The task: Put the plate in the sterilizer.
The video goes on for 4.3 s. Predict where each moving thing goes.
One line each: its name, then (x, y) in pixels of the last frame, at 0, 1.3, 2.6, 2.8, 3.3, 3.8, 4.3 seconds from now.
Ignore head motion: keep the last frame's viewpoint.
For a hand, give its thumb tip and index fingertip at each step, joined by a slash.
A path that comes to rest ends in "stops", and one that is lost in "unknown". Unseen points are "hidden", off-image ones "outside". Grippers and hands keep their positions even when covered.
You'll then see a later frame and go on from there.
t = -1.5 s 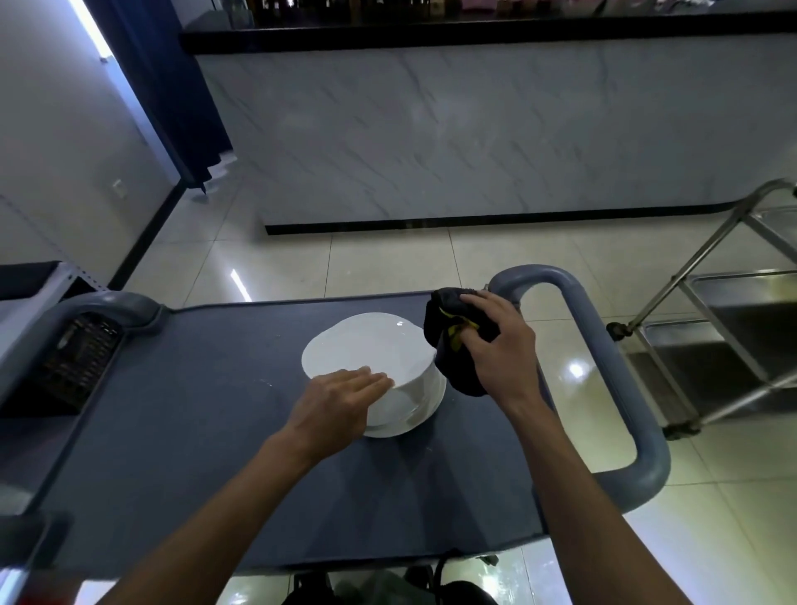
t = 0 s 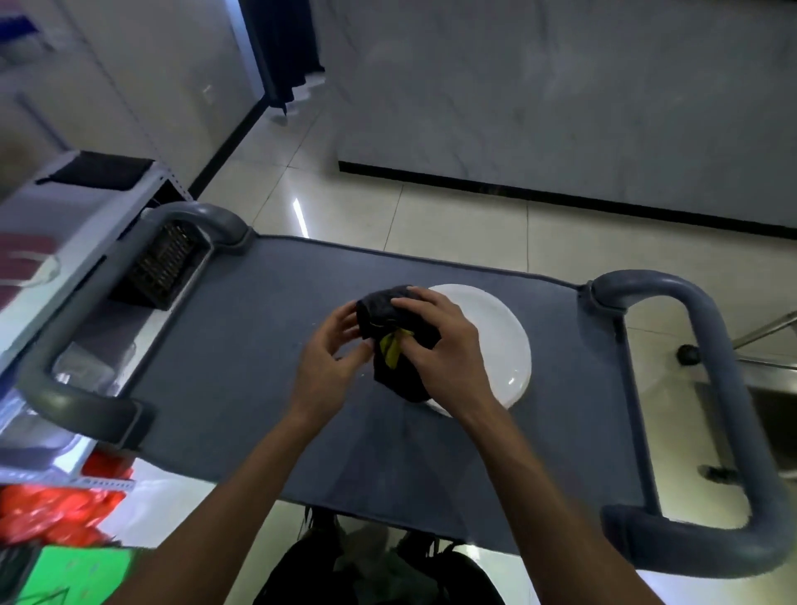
black cloth with yellow patch: (394, 342) (332, 359) (328, 344) stops
small stack of white plates: (476, 346) (476, 346) (460, 347) stops
left hand: (370, 340)/(361, 307) (315, 387)/(329, 348) (410, 322)/(407, 301) (416, 329)/(419, 314) (414, 324)/(426, 309) (410, 329)/(423, 318) (413, 331)/(421, 310)
right hand: (402, 337)/(396, 300) (331, 392)/(338, 356) (478, 366)/(514, 343) (484, 366)/(525, 357) (486, 357)/(533, 339) (491, 360)/(533, 338) (497, 364)/(529, 335)

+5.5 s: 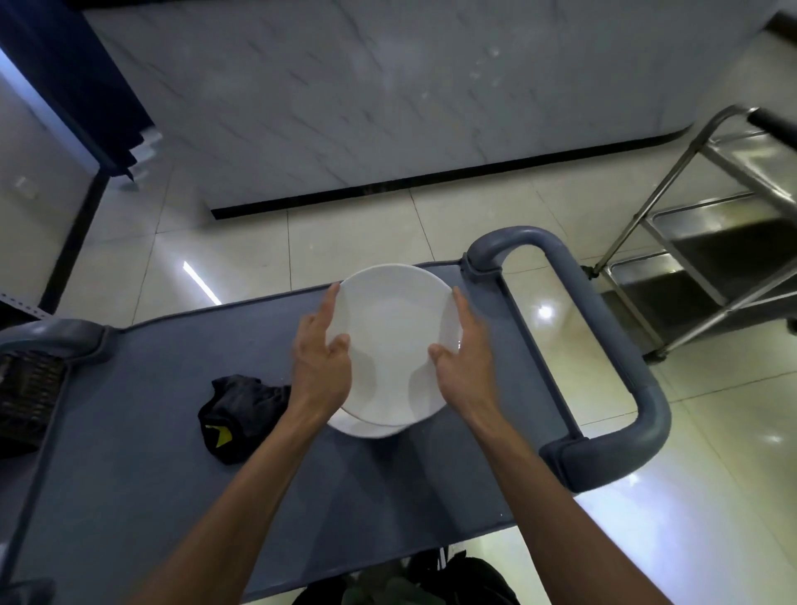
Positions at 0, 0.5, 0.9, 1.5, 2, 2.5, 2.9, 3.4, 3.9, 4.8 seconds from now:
small stack of white plates: (392, 343) (501, 357) (778, 500) outside outside hidden hidden hidden hidden hidden
left hand: (340, 333)/(330, 280) (442, 328)/(453, 268) (705, 414)/(767, 354) outside outside unknown
right hand: (433, 343)/(459, 288) (557, 369)/(612, 321) outside outside unknown

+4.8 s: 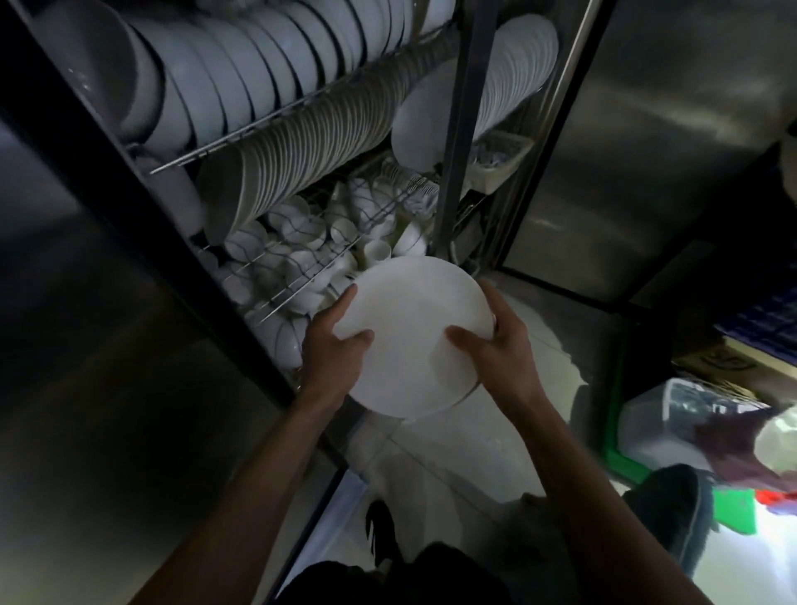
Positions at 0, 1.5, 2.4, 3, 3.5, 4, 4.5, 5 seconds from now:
small stack of white plates: (413, 336) (386, 178) (376, 171) (375, 168) (371, 173) (367, 173) (370, 168) (374, 163)
left hand: (367, 332)/(354, 285) (400, 185)/(386, 176) (401, 183)/(380, 162) (403, 188)/(380, 160) (395, 198)/(376, 171) (389, 200)/(372, 176) (394, 198)/(382, 182) (403, 203)/(397, 189)
right hand: (451, 327)/(469, 274) (421, 144)/(423, 108) (403, 134)/(397, 96) (402, 132)/(392, 93) (403, 137)/(394, 96) (398, 142)/(401, 98) (407, 145)/(415, 105) (429, 166)/(423, 144)

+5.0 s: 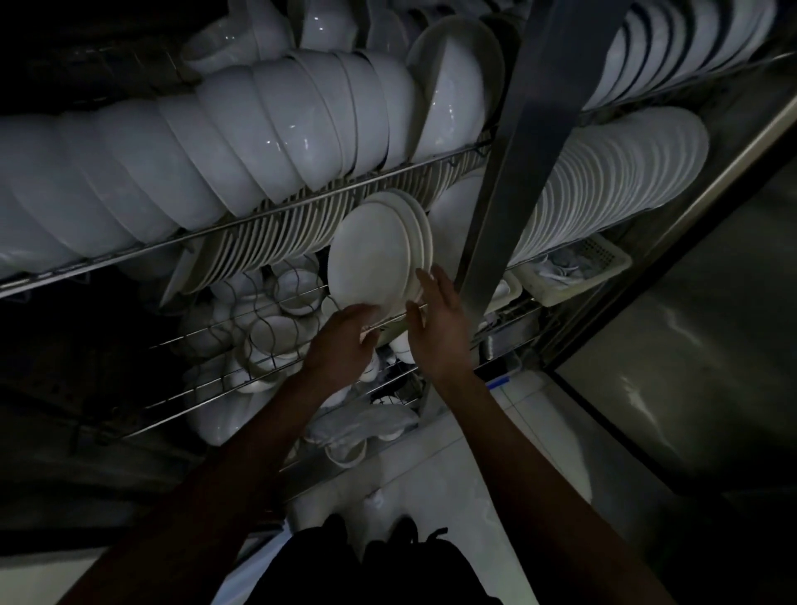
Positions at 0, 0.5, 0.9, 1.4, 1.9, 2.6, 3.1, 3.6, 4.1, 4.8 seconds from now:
left hand: (374, 331)/(377, 308) (381, 382)/(392, 360) (401, 495)/(412, 487) outside unknown
right hand: (414, 304)/(418, 272) (430, 385)/(430, 362) (450, 528)/(452, 511) outside unknown

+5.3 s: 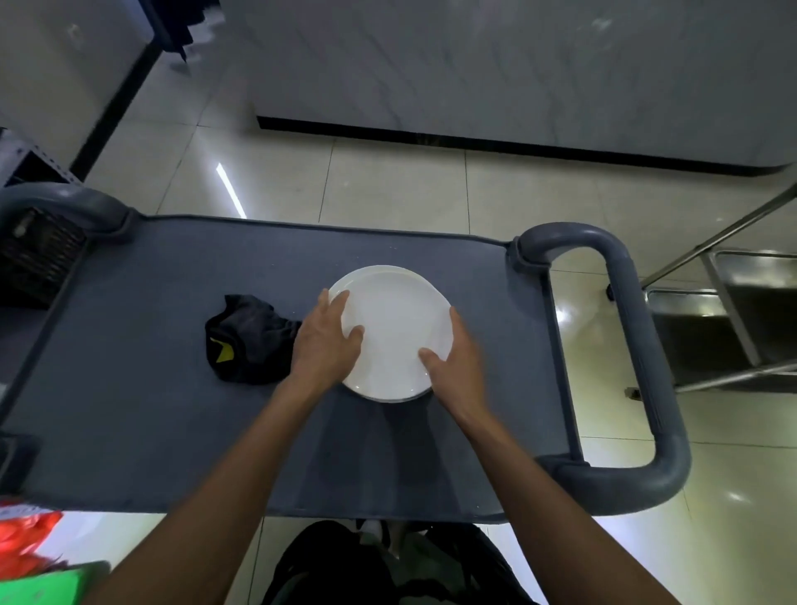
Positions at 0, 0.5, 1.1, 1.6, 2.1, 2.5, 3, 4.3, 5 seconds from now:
small stack of white plates: (387, 332) (390, 334) (393, 338) (394, 339) (395, 331) (404, 314) (404, 320) outside outside
left hand: (357, 325)/(341, 291) (360, 333)/(342, 295) (361, 340)/(352, 305) (363, 342)/(354, 310) (361, 328)/(350, 295) (358, 304)/(348, 258) (362, 309)/(345, 261) outside outside
right hand: (424, 352)/(448, 310) (423, 347)/(445, 307) (425, 347)/(436, 326) (422, 335)/(439, 309) (426, 329)/(445, 291) (439, 320)/(459, 284) (442, 318)/(477, 278) outside outside

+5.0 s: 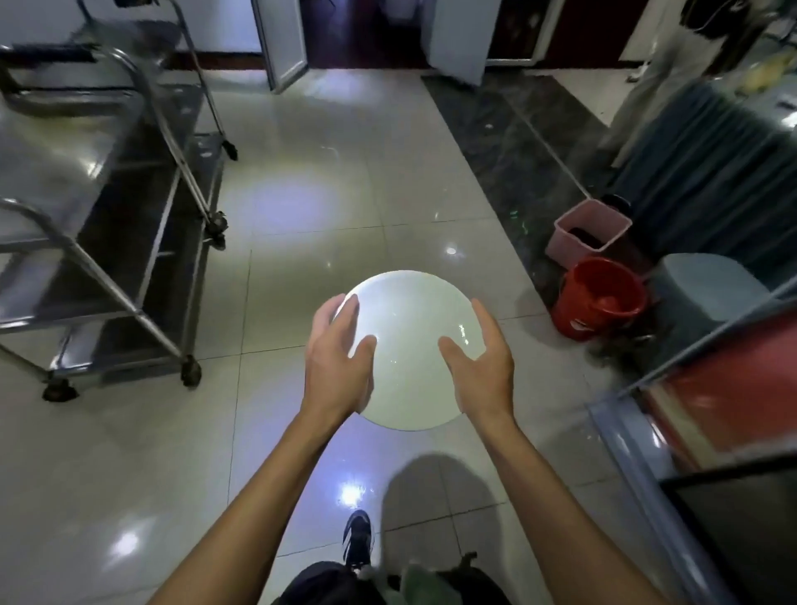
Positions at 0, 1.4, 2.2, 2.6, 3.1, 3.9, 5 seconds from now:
small stack of white plates: (408, 349) outside outside outside hidden hidden hidden
left hand: (365, 339)/(363, 304) outside outside outside unknown
right hand: (445, 339)/(473, 302) outside outside unknown

